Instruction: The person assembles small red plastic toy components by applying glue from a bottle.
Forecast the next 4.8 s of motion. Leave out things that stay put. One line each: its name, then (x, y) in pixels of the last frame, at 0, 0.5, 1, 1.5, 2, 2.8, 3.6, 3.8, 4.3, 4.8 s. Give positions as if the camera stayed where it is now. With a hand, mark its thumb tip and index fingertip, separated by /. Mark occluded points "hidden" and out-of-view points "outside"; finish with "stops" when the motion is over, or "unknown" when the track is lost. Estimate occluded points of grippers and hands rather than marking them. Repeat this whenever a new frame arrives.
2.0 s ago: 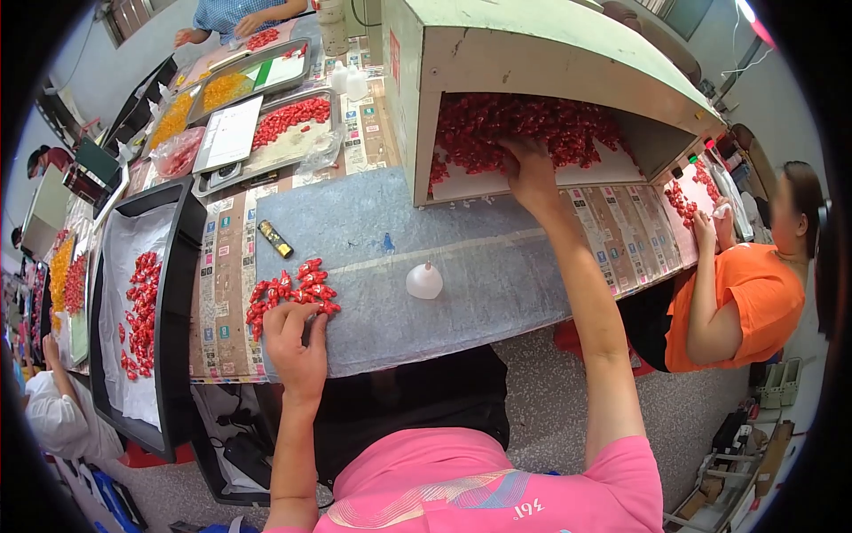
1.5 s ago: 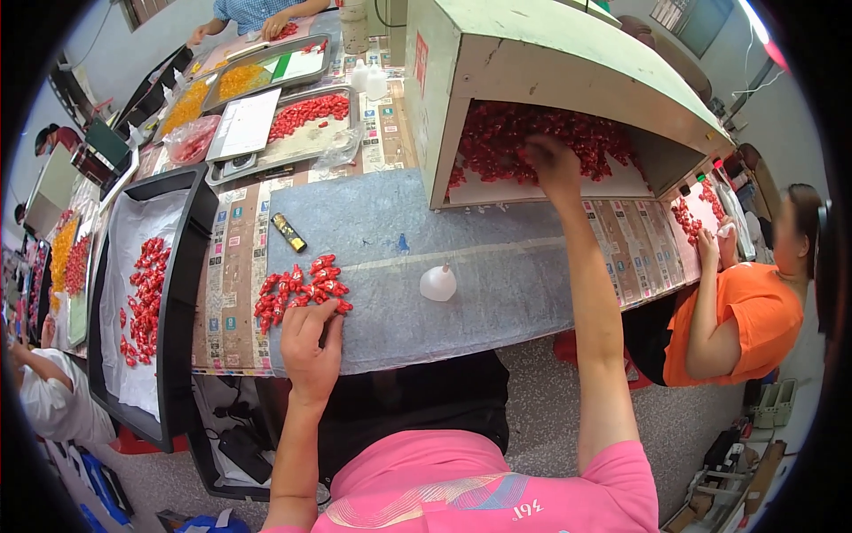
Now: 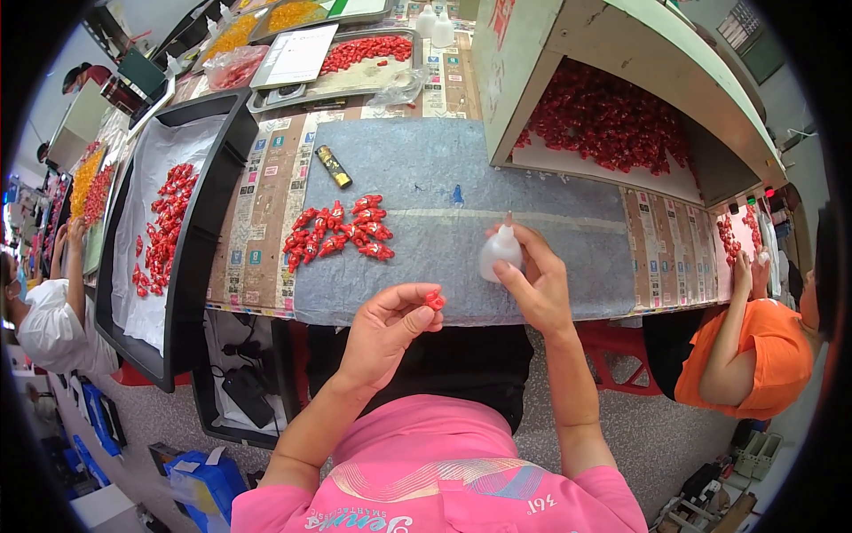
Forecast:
white plastic glue bottle: (501, 253) (534, 303) (528, 303) (524, 301) (525, 303) (523, 309) (519, 309) (517, 309) (516, 308) (524, 304)
right hand: (493, 268)/(502, 230) (517, 325)/(539, 285) (509, 325)/(531, 288) (509, 320)/(527, 288) (512, 322)/(529, 289) (509, 324)/(527, 293) (506, 324)/(524, 292) (505, 324)/(522, 293) (503, 322)/(521, 291) (512, 316)/(528, 287)

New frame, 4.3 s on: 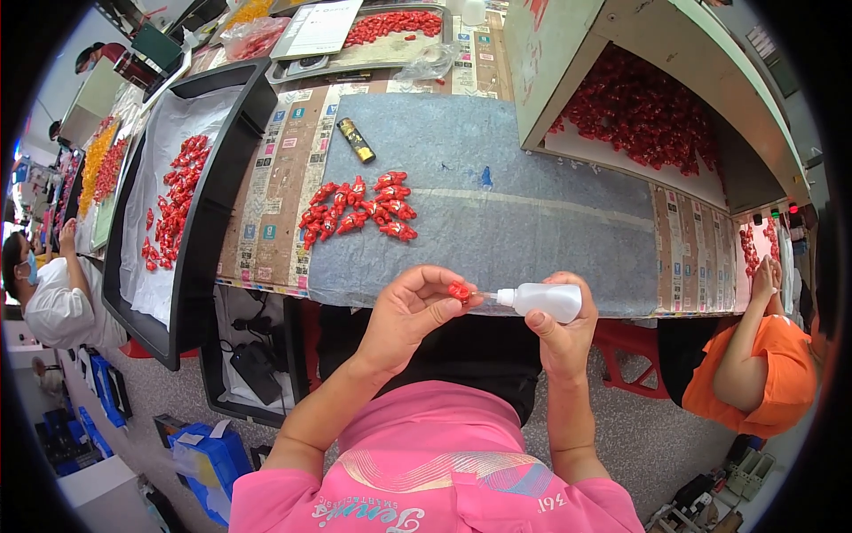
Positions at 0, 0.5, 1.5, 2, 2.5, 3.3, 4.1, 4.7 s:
white plastic glue bottle: (543, 301) (551, 298) (512, 213) stops
red plastic toy body: (459, 290) (459, 291) (445, 299) (450, 300) (459, 302) (479, 316) (487, 322) (486, 331)
small red plastic toy head: hidden hidden hidden hidden (566, 236) (490, 313) (495, 321) (495, 333)
left hand: (459, 303)/(459, 283) (457, 303)/(458, 281) (445, 312)/(442, 291) (447, 314)/(444, 293) (458, 317)/(457, 295) (481, 330)/(476, 310) (484, 328)/(481, 320) (481, 338)/(481, 336)
right hand: (528, 315)/(548, 283) (538, 309)/(555, 280) (589, 164)/(588, 143) (586, 142)/(579, 130) (577, 233)/(570, 226) (500, 320)/(503, 314) (500, 326)/(504, 317) (495, 340)/(502, 330)

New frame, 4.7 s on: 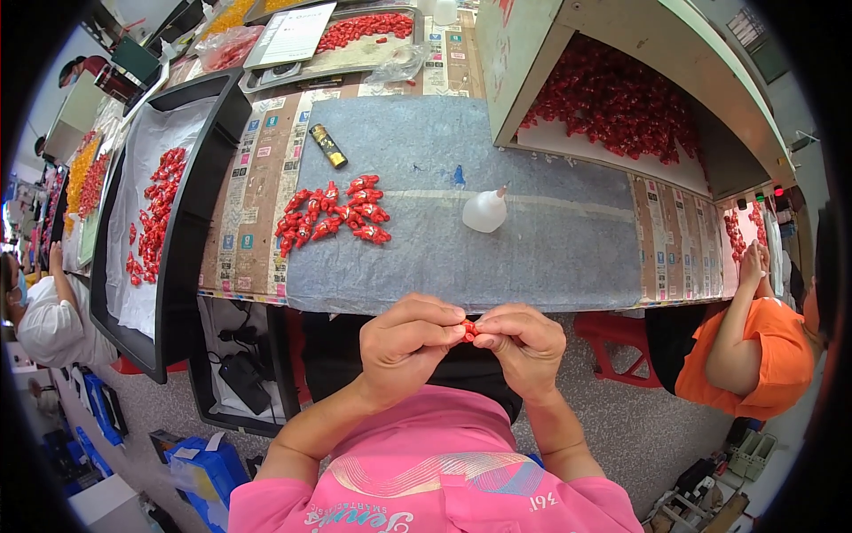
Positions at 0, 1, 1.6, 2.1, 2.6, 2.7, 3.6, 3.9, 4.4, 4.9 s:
left hand: (460, 338)/(459, 335) (459, 345)/(457, 333) (461, 351)/(449, 337) (462, 350)/(453, 337) (459, 354)/(447, 345) (459, 354)/(447, 345) (459, 348)/(455, 333) (461, 350)/(455, 333) (456, 347)/(449, 330) (443, 330)/(437, 312)

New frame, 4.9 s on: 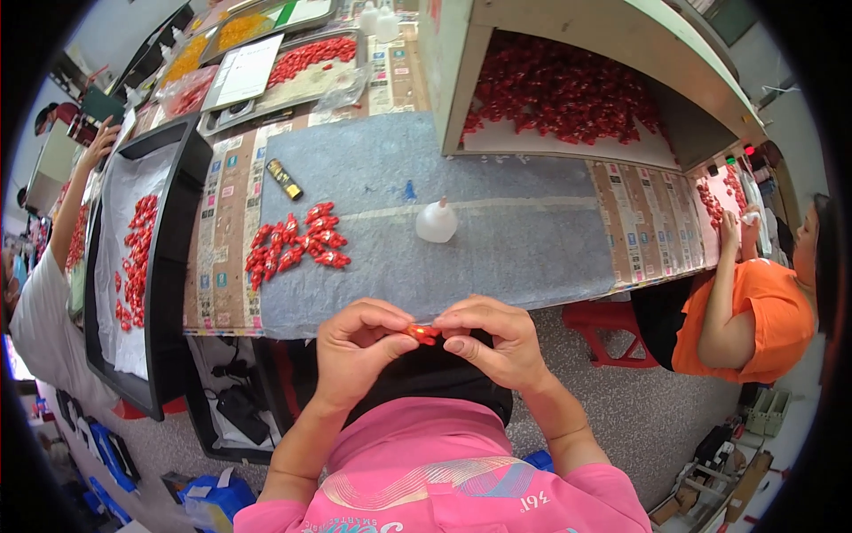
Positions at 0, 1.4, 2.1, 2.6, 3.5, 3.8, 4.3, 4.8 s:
white plastic glue bottle: (437, 221) (437, 221) (437, 221) (437, 220) (471, 250) stops
red plastic toy body: (418, 332) (339, 262) stops
small red plastic toy head: (431, 336) (349, 253) stops
red plastic toy body: hidden (453, 321) (429, 333) (409, 313) (405, 312) (407, 309) (411, 307) (405, 314)
left hand: (411, 343)/(401, 326) (448, 335)/(446, 312) (422, 339)/(418, 330) (408, 326)/(406, 304) (414, 324)/(411, 299) (405, 317)/(406, 305) (396, 314)/(411, 296) (399, 320)/(407, 302)
right hand: (450, 339)/(447, 324) (458, 323)/(457, 307) (446, 320)/(440, 307) (439, 242)/(447, 202) (469, 262)/(474, 227) (467, 264)/(473, 230) unknown

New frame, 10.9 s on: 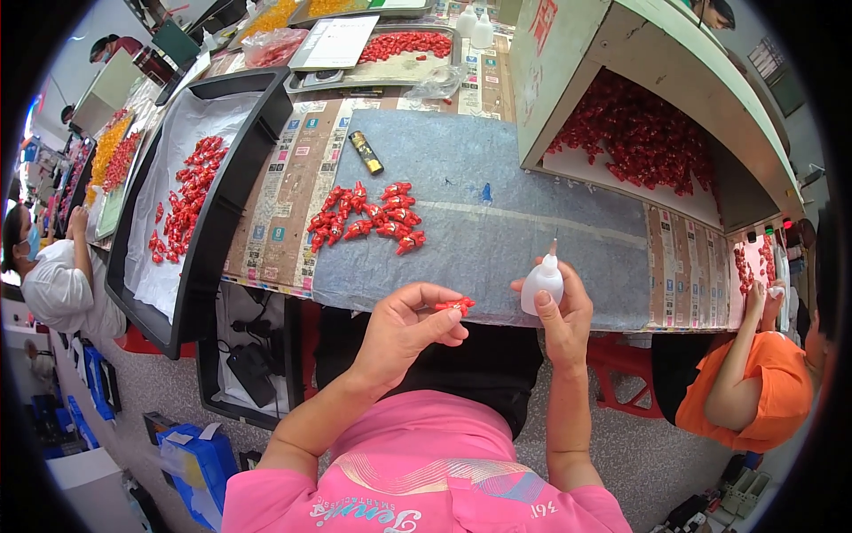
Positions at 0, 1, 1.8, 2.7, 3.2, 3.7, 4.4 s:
white plastic glue bottle: (542, 285) (543, 256) stops
red plastic toy body: (455, 306) (453, 303) (449, 303) (441, 297) (419, 276) (325, 217) (356, 81)
left hand: (455, 314)/(460, 299) (445, 308)/(440, 294) (445, 312)/(439, 294) (438, 306)/(434, 288) (414, 284)/(410, 267) (333, 220)/(321, 206) (354, 86)/(351, 81)
right hand: (538, 293)/(539, 263) (535, 265)/(548, 244) (535, 266)/(549, 242) unknown

